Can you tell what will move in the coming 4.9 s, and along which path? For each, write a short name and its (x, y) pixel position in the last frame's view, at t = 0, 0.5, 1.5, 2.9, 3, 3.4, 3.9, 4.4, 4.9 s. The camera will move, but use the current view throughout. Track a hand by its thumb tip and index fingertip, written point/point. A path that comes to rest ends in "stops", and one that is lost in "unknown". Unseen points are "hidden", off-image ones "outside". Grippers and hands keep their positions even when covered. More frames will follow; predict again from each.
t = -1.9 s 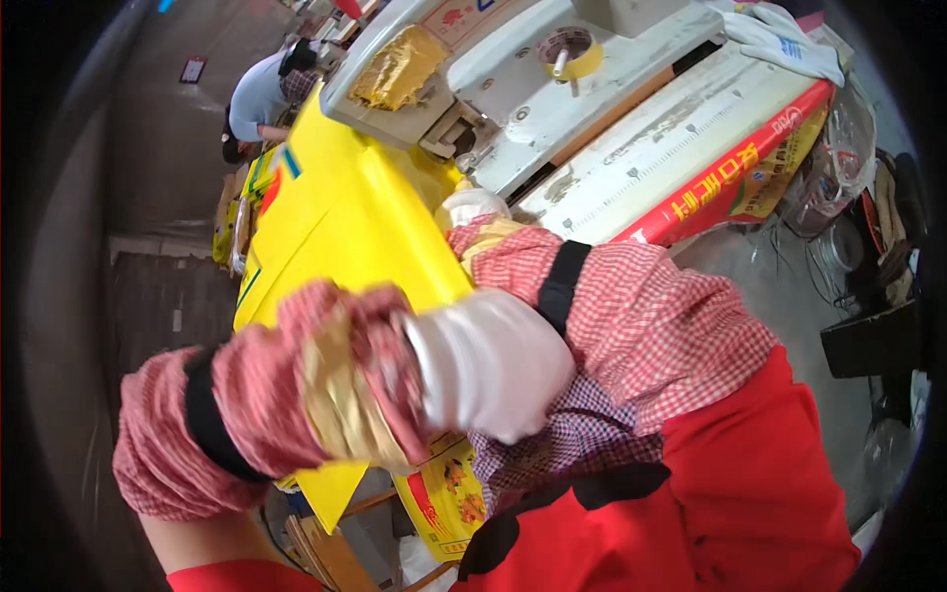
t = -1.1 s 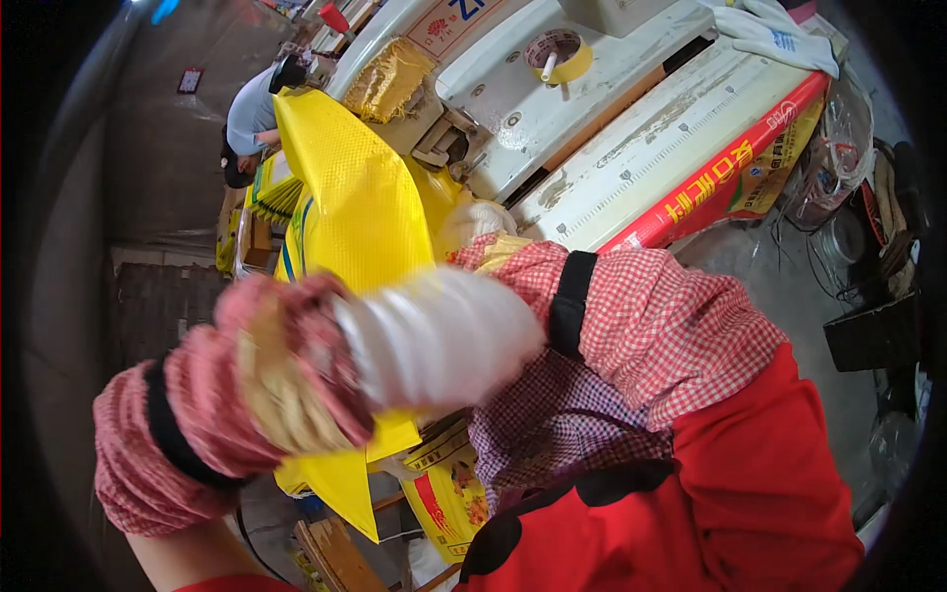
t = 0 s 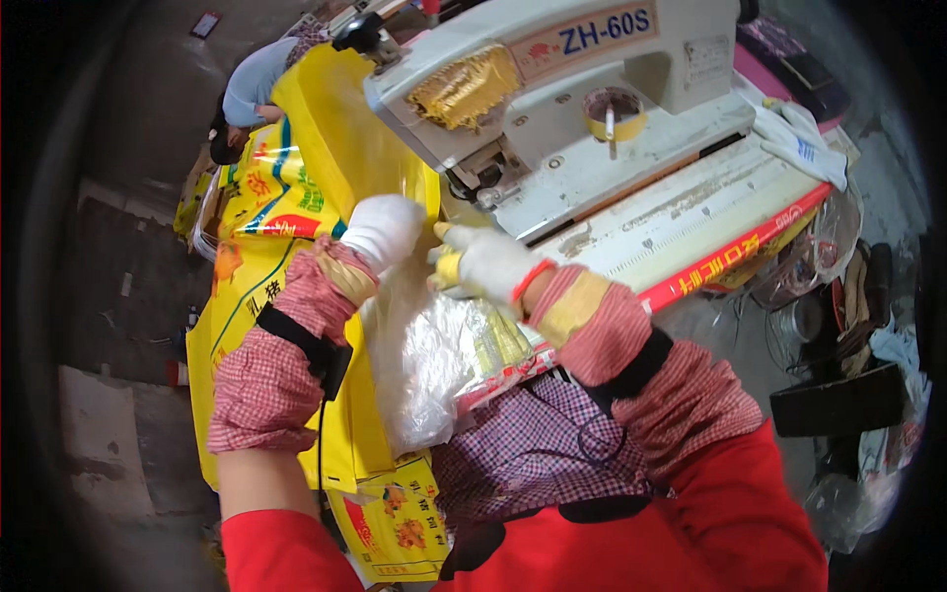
yellow printed woven feed bag with clear liner: (318, 192) (222, 282) (256, 424) (308, 548) (343, 549) (416, 520) (348, 552) (377, 543) (412, 534)
left hand: (417, 230)/(409, 230) (108, 382)/(101, 362) (310, 510)/(297, 495) outside outside (550, 573)/(552, 572) (308, 570)/(309, 561) outside (524, 577)/(527, 576)
right hand: (435, 270)/(433, 244) (310, 318)/(323, 307) (397, 346)/(392, 293) (351, 467)/(357, 454) (373, 455)/(397, 446) (422, 425)/(421, 411) (391, 439)/(384, 431) (383, 439)/(377, 433) (389, 432)/(378, 427)

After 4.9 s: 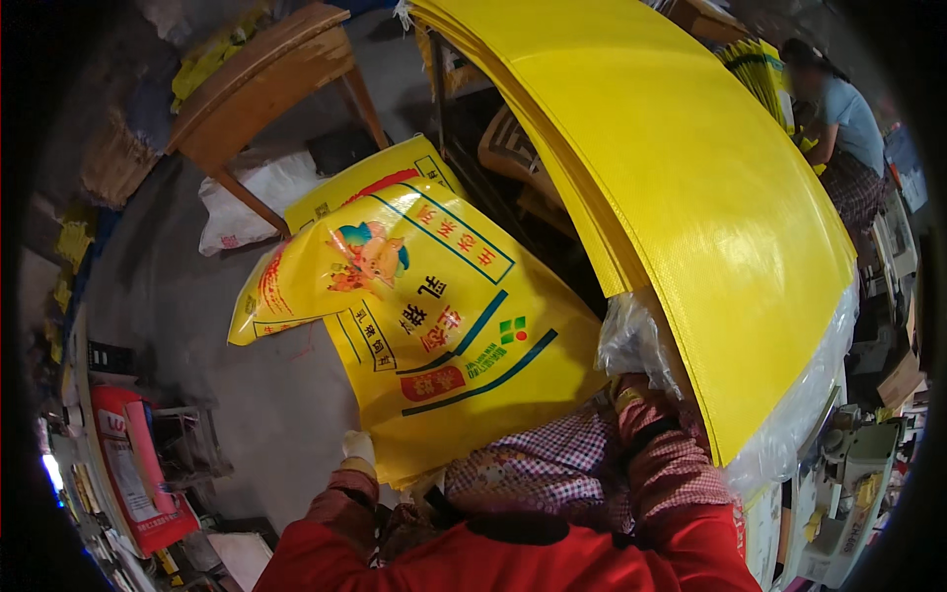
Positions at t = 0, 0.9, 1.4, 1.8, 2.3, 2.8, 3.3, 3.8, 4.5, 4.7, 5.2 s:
yellow printed woven feed bag with clear liner: (422, 311) (424, 281) (433, 309) (424, 305) (429, 304) (444, 305) (535, 417) stops
yellow printed woven feed bag with clear liner: (695, 178) (695, 178) (695, 178) (695, 178) (695, 178) (695, 178) (695, 178) (772, 236) (751, 215) (749, 214) (730, 229)
left hand: (365, 429)/(365, 430) (315, 402)/(315, 410) (358, 446)/(359, 450) (370, 464)/(365, 465) (358, 451)/(351, 446) (356, 385)/(350, 379) (776, 391)/(788, 366) (794, 374)/(784, 365) (823, 344)/(812, 342) (708, 457)/(697, 453) (843, 347)/(851, 341)
right hand: (609, 311)/(614, 295) (593, 325)/(602, 303) (594, 320)/(605, 302) (550, 331)/(562, 323) (588, 329)/(605, 329) (569, 432)/(567, 407) (769, 441)/(778, 420) (793, 395)/(799, 379) (668, 450)/(662, 424) (793, 326)/(787, 311) (797, 257)/(802, 234)

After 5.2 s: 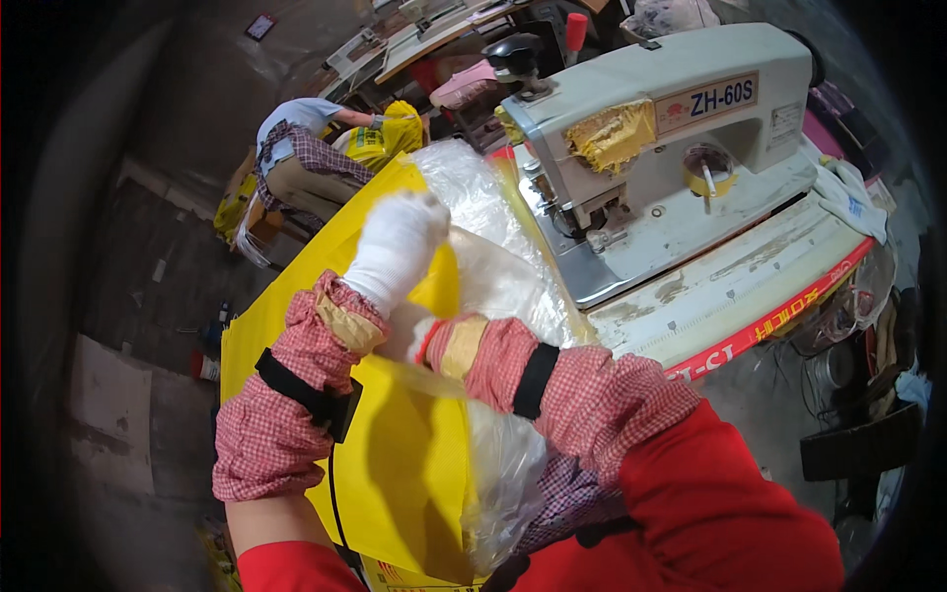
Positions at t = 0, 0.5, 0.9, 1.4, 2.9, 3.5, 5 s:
yellow printed woven feed bag with clear liner: (363, 377) (370, 380) (340, 368) (404, 375) (522, 404) (523, 414) (423, 305)
left hand: (437, 248)/(436, 227) (381, 195)/(377, 188) (309, 93)/(306, 90) (328, 85)/(318, 88) (525, 214)/(534, 203) (545, 255)/(544, 243) (574, 466)/(533, 436)
right hand: (357, 339)/(346, 316) (405, 385)/(407, 373) (448, 522)/(449, 520) (593, 410)/(600, 360) (677, 429)/(663, 418) (674, 459)/(664, 421) (527, 291)/(527, 288)

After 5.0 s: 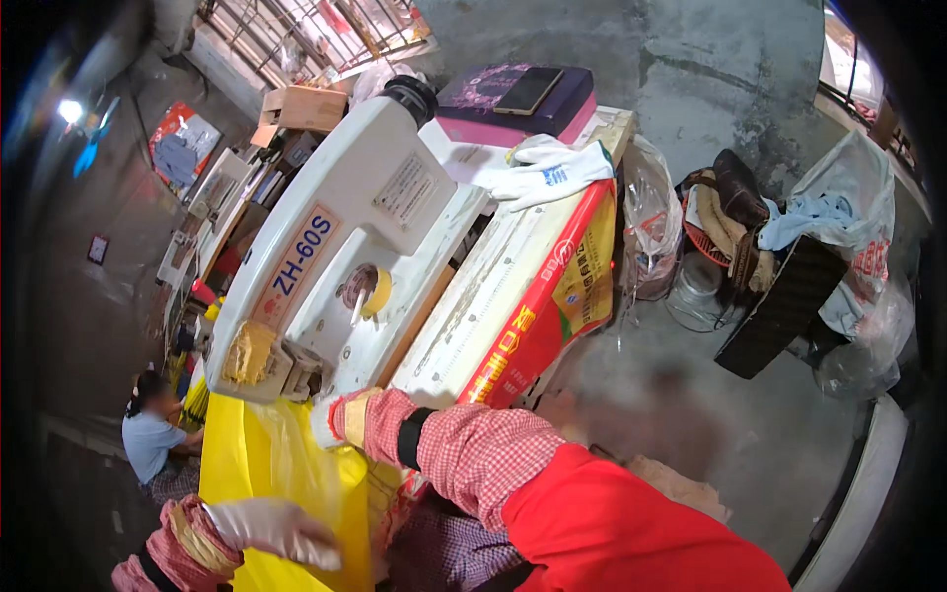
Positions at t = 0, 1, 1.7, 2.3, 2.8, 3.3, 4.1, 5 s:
yellow printed woven feed bag with clear liner: (289, 481) (305, 531) (274, 461) (260, 481) (260, 493) (273, 477) (264, 463) (277, 502)
left hand: (328, 561)/(329, 548) outside (348, 544)/(333, 532) outside/(390, 588) outside/(368, 591) (321, 512)/(322, 490) (351, 416)/(345, 408) (351, 469)/(339, 450)
right hand: (328, 444)/(331, 440) (341, 480)/(337, 452) (351, 457)/(350, 443) (345, 458)/(351, 459) (346, 422)/(356, 431) (344, 460)/(348, 460) (356, 457)/(357, 450) (360, 446)/(363, 443)

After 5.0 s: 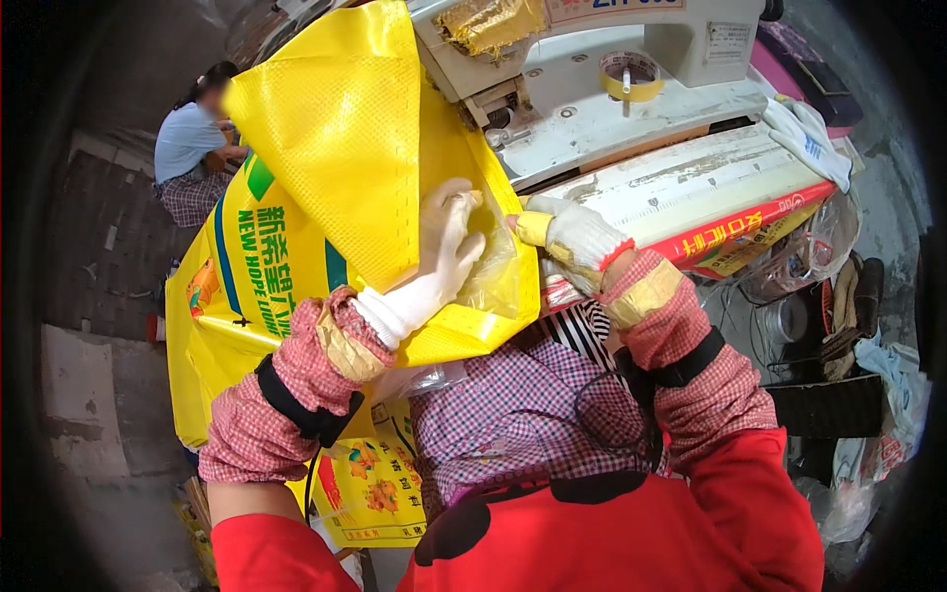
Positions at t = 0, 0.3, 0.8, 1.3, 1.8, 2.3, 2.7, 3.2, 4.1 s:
yellow printed woven feed bag with clear liner: (340, 237) (342, 236) (343, 232) (325, 221) (328, 215) (327, 213) (329, 204) (334, 190) (332, 202)
left hand: (479, 240)/(478, 210) (488, 249)/(491, 220) (466, 247)/(431, 203) (378, 198)/(383, 199) (377, 186)/(375, 181) (390, 198)/(393, 194) (418, 216)/(427, 206) (444, 147)/(435, 142) (489, 205)/(499, 201)
right hand: (510, 220)/(501, 220) (505, 204)/(494, 216) (503, 229)/(525, 195) (485, 171)/(483, 157) (487, 170)/(464, 157) (480, 154)/(465, 142) (477, 215)/(479, 238) (478, 211)/(473, 226) (492, 179)/(473, 193)

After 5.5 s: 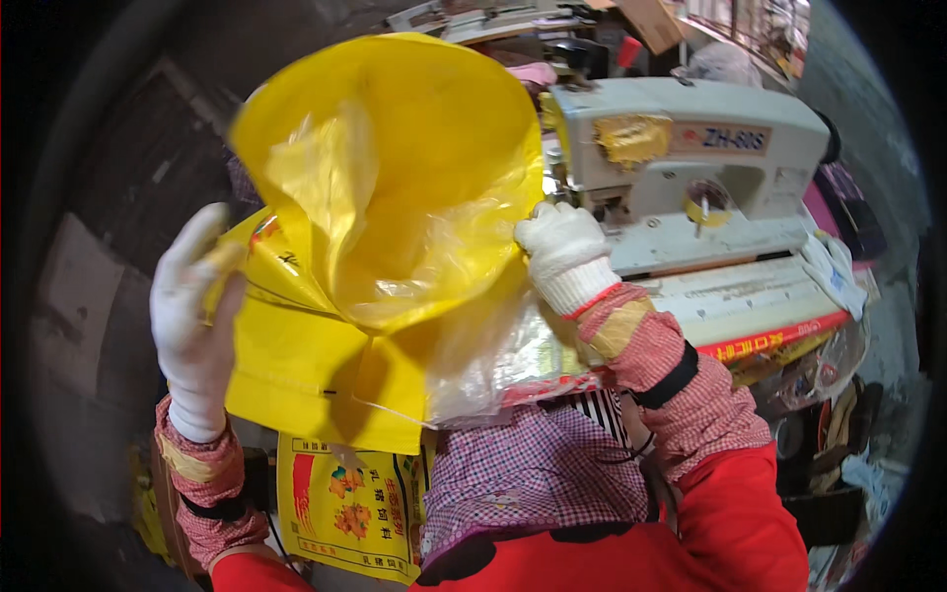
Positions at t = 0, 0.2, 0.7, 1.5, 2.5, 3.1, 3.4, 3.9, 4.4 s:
yellow printed woven feed bag with clear liner: (385, 200) (356, 237) (344, 288) (329, 353) (310, 394) (301, 535) (363, 527) (376, 518) (374, 510)
left hand: (261, 279)/(257, 240) (297, 344)/(255, 278) (185, 277)/(196, 262) (282, 472)/(275, 457) (204, 459)/(211, 446) outside outside outside outside
right hand: (535, 242)/(535, 240) (510, 262)/(508, 255) (433, 437)/(423, 424) (556, 246)/(554, 207) (529, 249)/(497, 258) (346, 435)/(378, 437) (392, 436)/(420, 433) (398, 422)/(419, 414) (405, 417)/(417, 407)

